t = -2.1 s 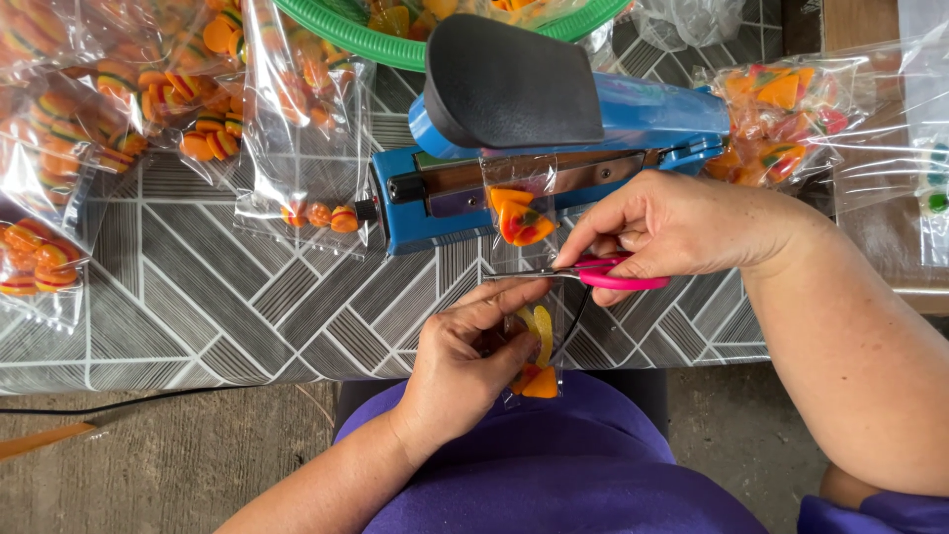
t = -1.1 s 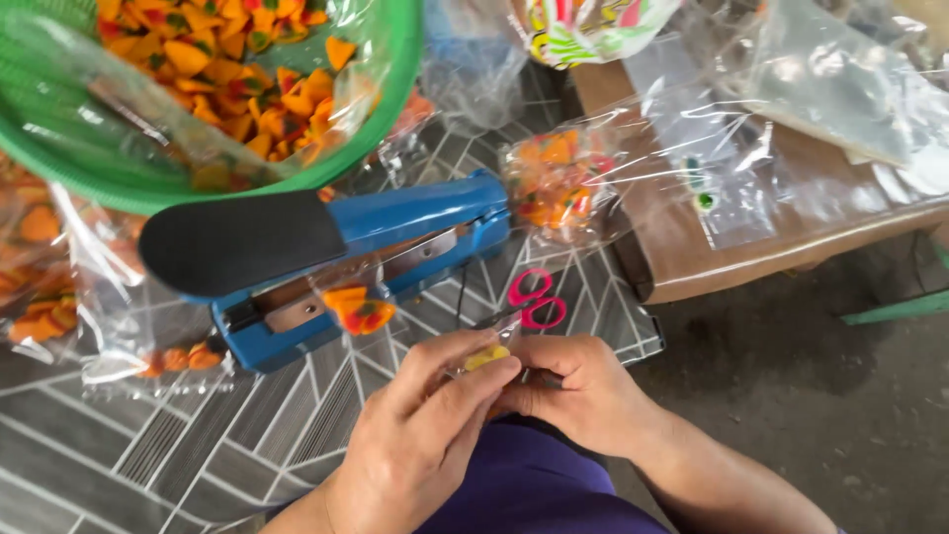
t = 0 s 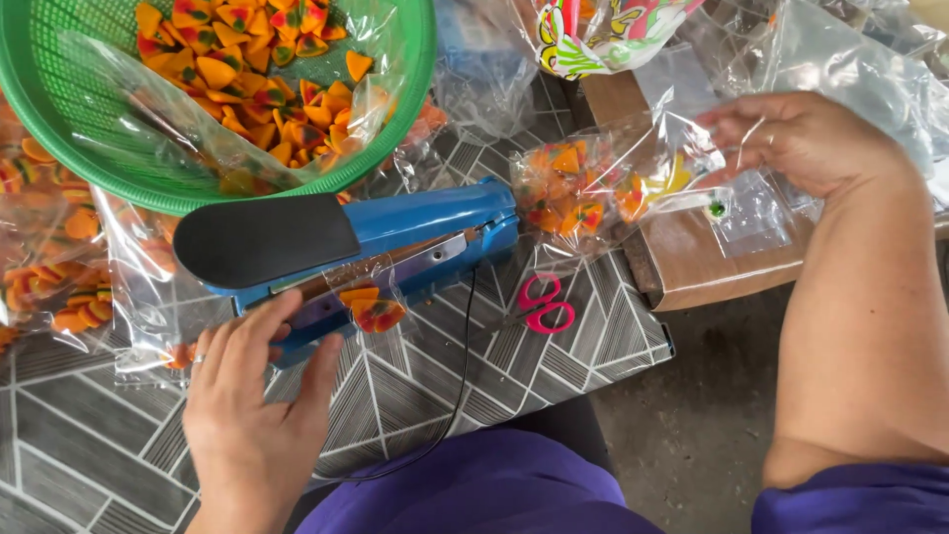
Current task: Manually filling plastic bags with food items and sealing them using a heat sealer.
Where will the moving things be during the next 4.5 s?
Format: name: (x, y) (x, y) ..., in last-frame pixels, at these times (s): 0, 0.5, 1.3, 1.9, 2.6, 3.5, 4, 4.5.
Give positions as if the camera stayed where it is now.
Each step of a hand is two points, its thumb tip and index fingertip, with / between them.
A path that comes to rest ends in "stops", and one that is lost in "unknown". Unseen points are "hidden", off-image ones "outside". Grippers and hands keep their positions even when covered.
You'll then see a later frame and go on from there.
small packet of yellow and orange gummies: (655, 185) (655, 185) (655, 185) (655, 185) (655, 185) (715, 145) (486, 422) (463, 357)
small packet of orange and red gummies: (371, 303) (371, 303) (385, 302) (392, 300) (589, 77) (519, 141) stops
large clear bag of mixed gummies: (605, 181) (597, 189) (597, 189) (597, 189) (597, 189) (648, 165) (482, 392) (476, 351)
left hand: (333, 336)/(294, 302) (346, 286)/(311, 286) (335, 270)/(332, 272) (365, 286)/(350, 282) (426, 370)/(416, 339) (491, 460)/(424, 331) (456, 487)/(419, 359) (428, 411)/(386, 345)
right hand: (739, 149)/(705, 124) (719, 180)/(719, 183) (517, 328)/(522, 324) (488, 346)/(490, 341) (682, 99)/(703, 58) (735, 126)/(660, 151) (798, 336)/(781, 264) (660, 349)/(600, 304)

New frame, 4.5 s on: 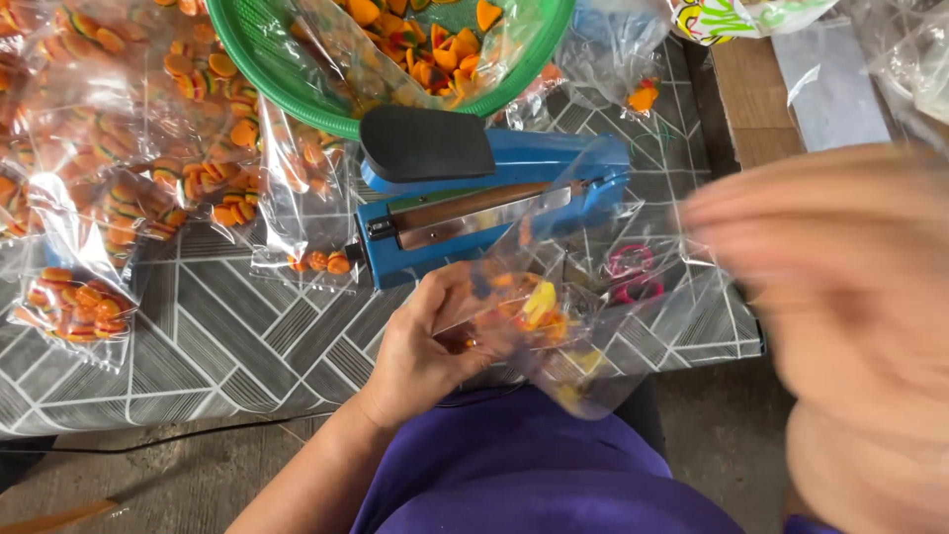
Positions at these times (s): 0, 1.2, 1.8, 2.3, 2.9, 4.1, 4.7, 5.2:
large clear bag of mixed gummies: (552, 309) (523, 325) (555, 314) (507, 298) (503, 293) (444, 409) (500, 321) (463, 331)
left hand: (508, 346)/(480, 278) (513, 388)/(491, 272) (492, 325)/(507, 309) (396, 276)/(461, 272) (400, 288)/(412, 252) (400, 517)/(410, 369) (485, 345)/(474, 297) (462, 336)/(453, 288)
right hand: (790, 281)/(724, 242) (557, 349)/(565, 336) (570, 307)/(562, 307) (606, 239)/(594, 252) (618, 237)/(591, 255) (516, 287)/(497, 350) (581, 215)/(583, 204) (455, 313)/(457, 217)

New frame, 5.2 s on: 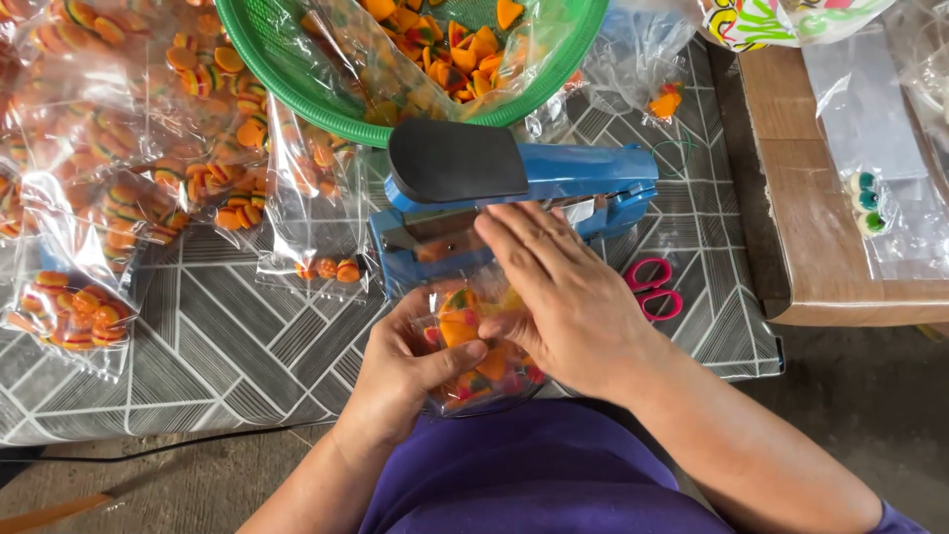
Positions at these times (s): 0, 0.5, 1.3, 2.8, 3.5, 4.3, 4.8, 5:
large clear bag of mixed gummies: (477, 338) (488, 337) (480, 345) (501, 329) stops
blue heat sealer with black handle: (516, 193) (516, 193) (516, 193) (500, 204) (490, 212) stops
right hand: (478, 327)/(482, 225) (482, 295)/(525, 201) (441, 325)/(455, 206) (550, 103)/(586, 152) (531, 112)/(570, 158) (526, 118)/(565, 161) (518, 120)/(553, 136) (514, 128)/(548, 135)

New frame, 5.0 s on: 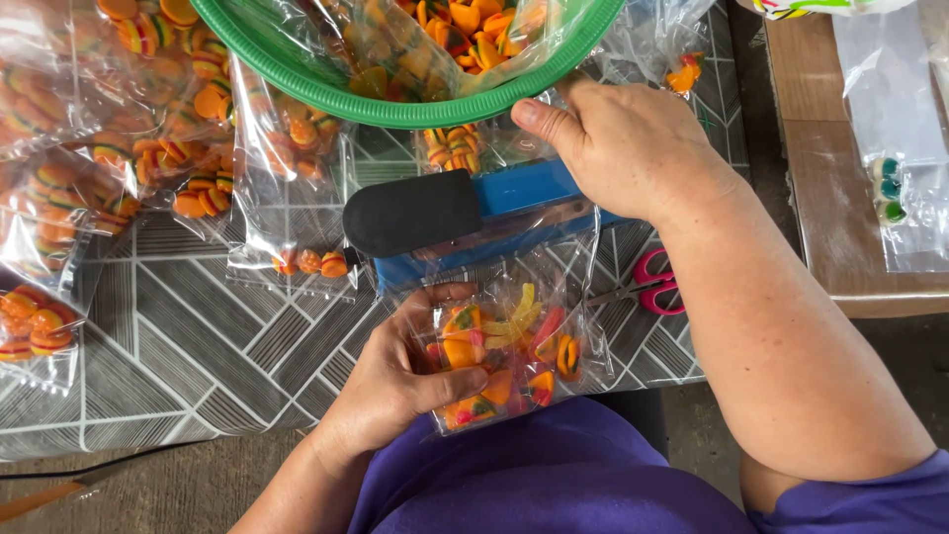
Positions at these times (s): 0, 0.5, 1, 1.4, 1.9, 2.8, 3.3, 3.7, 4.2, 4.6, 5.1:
blue heat sealer with black handle: (492, 212) (488, 212) (486, 212) (486, 213) (486, 211) (491, 211) (533, 183) stops
left hand: (482, 379)/(474, 295) (482, 377)/(474, 296) (482, 377)/(474, 294) (481, 378)/(474, 291) (483, 377)/(476, 289) (488, 380)/(476, 295) (498, 387)/(482, 301) (501, 387)/(483, 302) (490, 380)/(480, 297) (486, 378)/(480, 299) (487, 367)/(475, 287)
right hand: (525, 107)/(559, 113) (519, 109)/(536, 114) (522, 109)/(540, 118) (522, 111)/(533, 117) (520, 114)/(534, 122) (521, 104)/(541, 137) (660, 47)/(609, 69) (626, 271)/(622, 265) (608, 298)/(589, 259) (563, 340)/(540, 305) (592, 504)/(551, 464)

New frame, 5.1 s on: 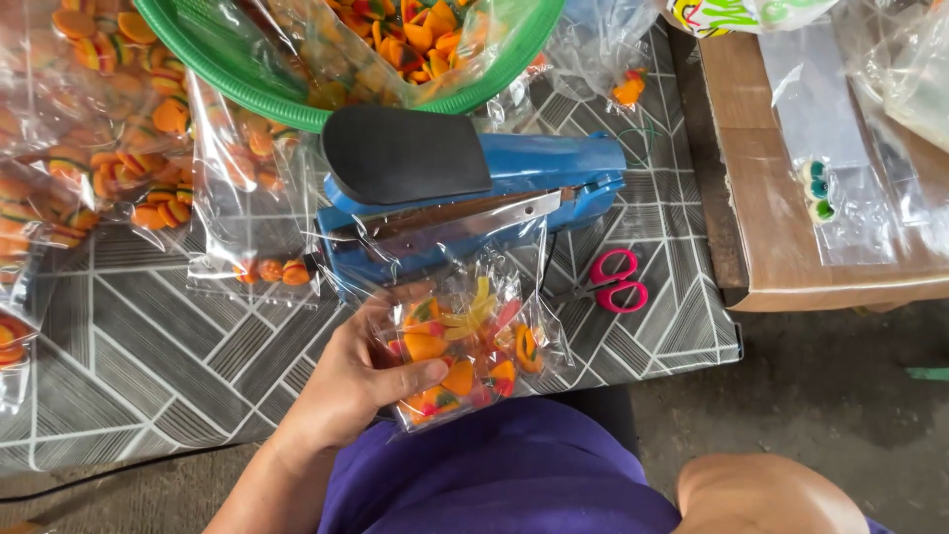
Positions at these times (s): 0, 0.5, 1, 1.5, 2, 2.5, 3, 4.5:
pink-handled scissors: (605, 283) (605, 283) (613, 302) (635, 336) (636, 290) stops
large clear bag of mixed gummies: (463, 337) (464, 336) (461, 338) (465, 348) (457, 346) (464, 345) (461, 347) (464, 356)
left hand: (441, 369)/(432, 293) (442, 368)/(433, 294) (444, 372)/(434, 296) (445, 383)/(435, 301) (450, 378)/(425, 286) (451, 371)/(434, 302) (331, 249)/(363, 244) (385, 236)/(361, 241)
right hand: (507, 474)/(478, 444) (489, 276)/(466, 248) (631, 314)/(612, 271) (644, 357)/(632, 318) (633, 310)/(633, 288) (529, 341)/(490, 293) (526, 338)/(515, 306) (526, 339)/(511, 304)

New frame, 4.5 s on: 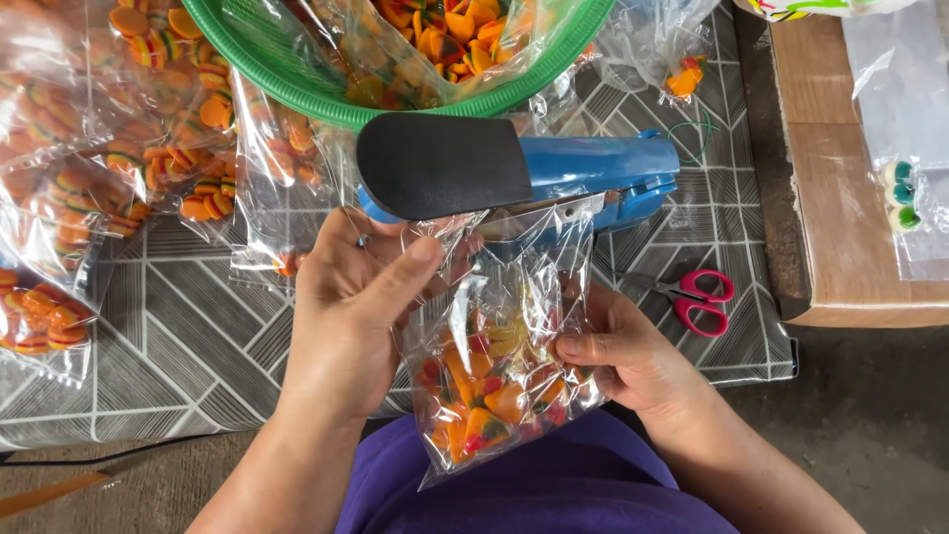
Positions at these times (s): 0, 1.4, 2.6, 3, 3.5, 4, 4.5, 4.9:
large clear bag of mixed gummies: (497, 363) (484, 382) (456, 421) (428, 399) (411, 367) (410, 356) (448, 335) (461, 340)
left hand: (421, 240)/(397, 244) (403, 333)/(401, 329) outside/(362, 413) (311, 401)/(336, 364) (312, 267)/(347, 269) (308, 245)/(333, 262) (425, 342)/(387, 327) (450, 321)/(450, 336)
right hand: (562, 347)/(547, 308) (540, 412)/(504, 340) (491, 417)/(468, 366) (517, 323)/(491, 316) (404, 341)/(392, 278) (422, 333)/(426, 235) (494, 331)/(499, 288) (471, 296)/(479, 306)

